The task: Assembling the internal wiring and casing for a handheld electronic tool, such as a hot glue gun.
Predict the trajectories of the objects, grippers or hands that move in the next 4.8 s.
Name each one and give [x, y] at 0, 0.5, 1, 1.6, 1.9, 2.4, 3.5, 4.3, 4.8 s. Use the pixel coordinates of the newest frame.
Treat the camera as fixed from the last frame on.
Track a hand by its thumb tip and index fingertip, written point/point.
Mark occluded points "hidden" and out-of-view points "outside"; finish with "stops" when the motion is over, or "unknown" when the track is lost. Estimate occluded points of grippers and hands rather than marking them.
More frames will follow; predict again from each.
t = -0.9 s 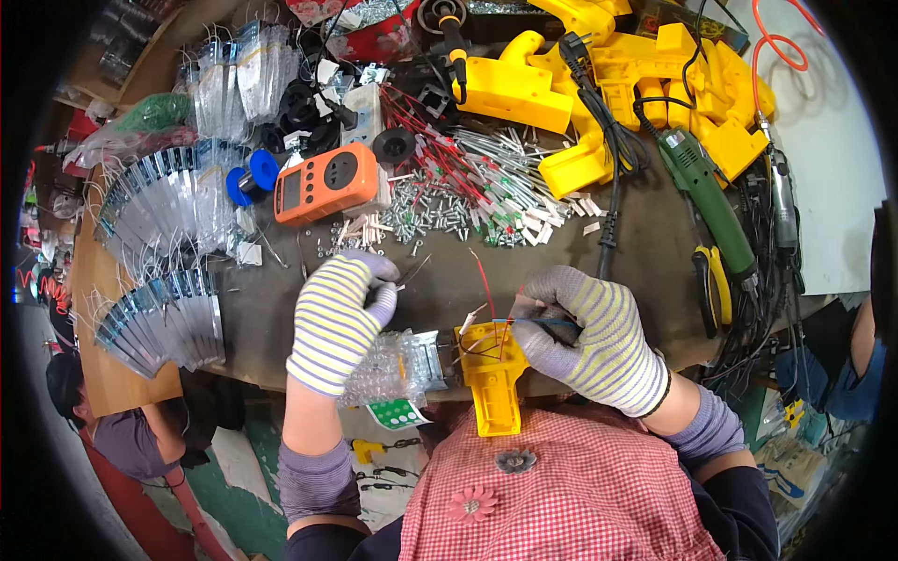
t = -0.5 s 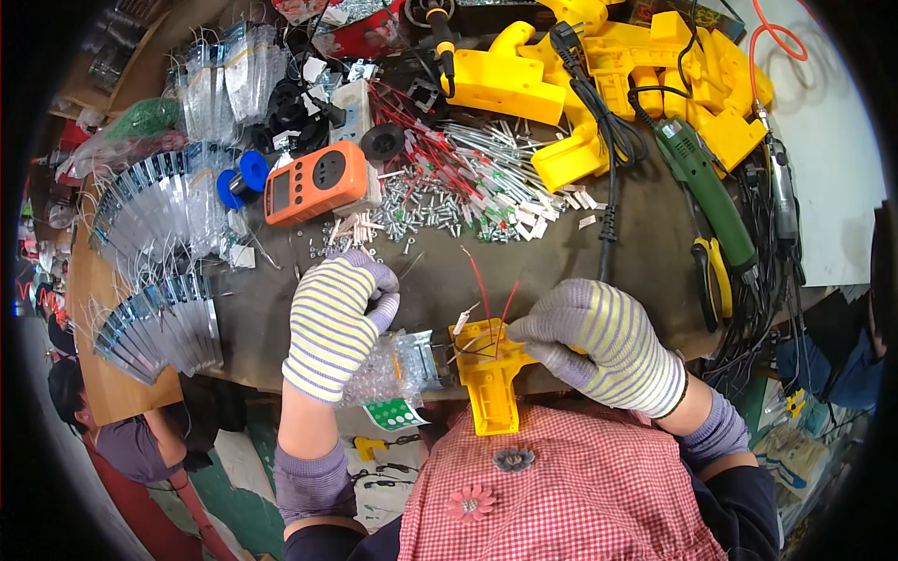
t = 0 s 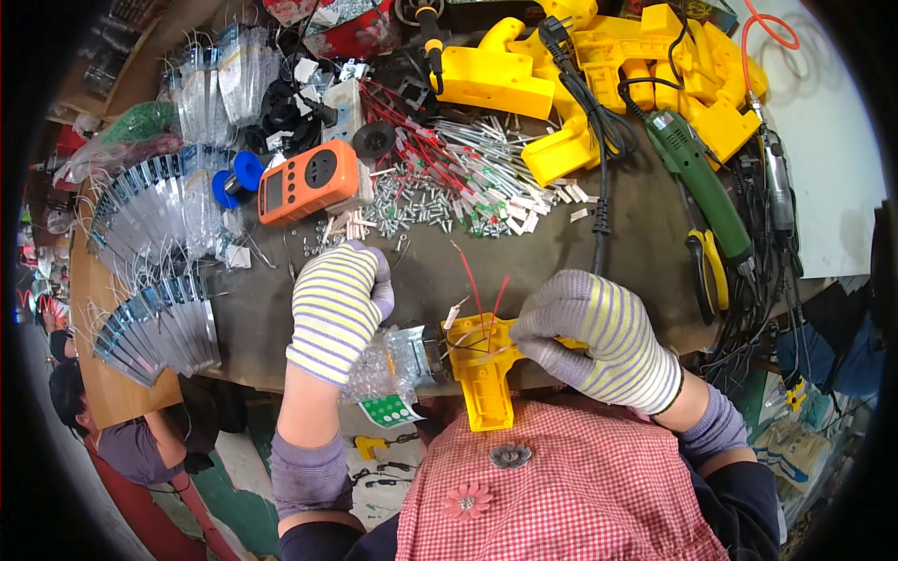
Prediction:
black power cord with plug: [603, 201] [601, 200] [606, 199] [608, 202] [608, 200] [626, 178] [576, 222] stops
small white insulating sleeve: hidden [472, 323] [485, 323] [499, 327] [508, 329] [542, 264] [497, 386] [537, 399] [506, 358]
thin red lead wire: [501, 297] [501, 297] [501, 297] [501, 297] [501, 297] [501, 297] [449, 336] [471, 354] [475, 346]
left hand: [376, 285]/[377, 279] [460, 329]/[447, 317] [468, 328]/[462, 317] [519, 349]/[530, 314] [479, 332]/[484, 258] [440, 427]/[425, 401] [449, 355]/[447, 341] [477, 364]/[468, 340] [470, 356]/[462, 338]
right hand: [526, 352]/[522, 330] [522, 334]/[530, 311] [528, 330]/[537, 308] [550, 329]/[543, 267] [524, 345]/[525, 322] [559, 282]/[543, 261] [470, 367]/[476, 354] [506, 356]/[493, 343] [502, 364]/[503, 347]

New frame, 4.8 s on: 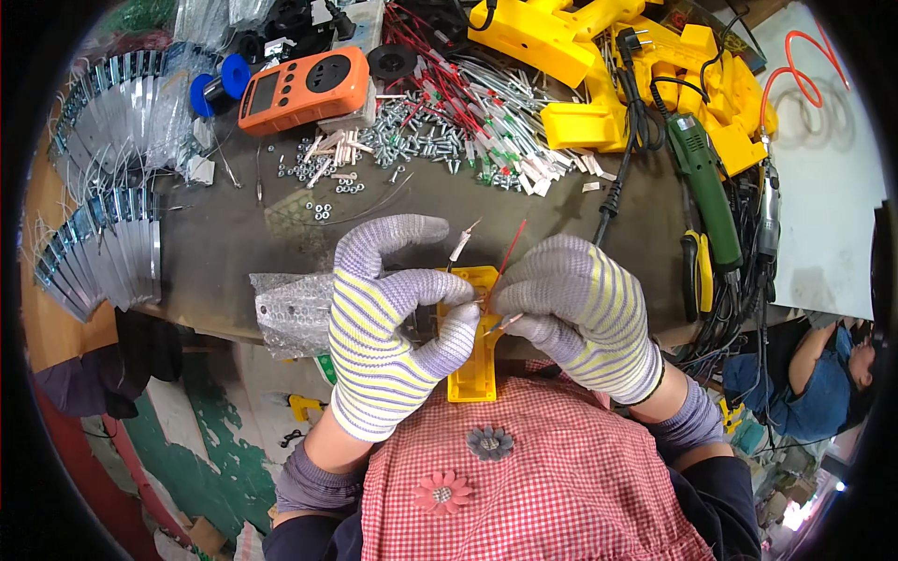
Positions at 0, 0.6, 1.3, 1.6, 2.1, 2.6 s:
thin red lead wire: [480, 302] [485, 308] [484, 311] [487, 303] [494, 298] [501, 292]
left hand: [462, 314]/[458, 291] [468, 321]/[475, 298] [457, 319]/[456, 306] [460, 315]/[453, 291] [470, 328]/[468, 305] [479, 280]/[471, 174]
right hand: [506, 326]/[508, 307] [519, 311]/[533, 291] [501, 324]/[504, 299] [507, 316]/[521, 299] [486, 338]/[496, 303] [533, 303]/[554, 296]

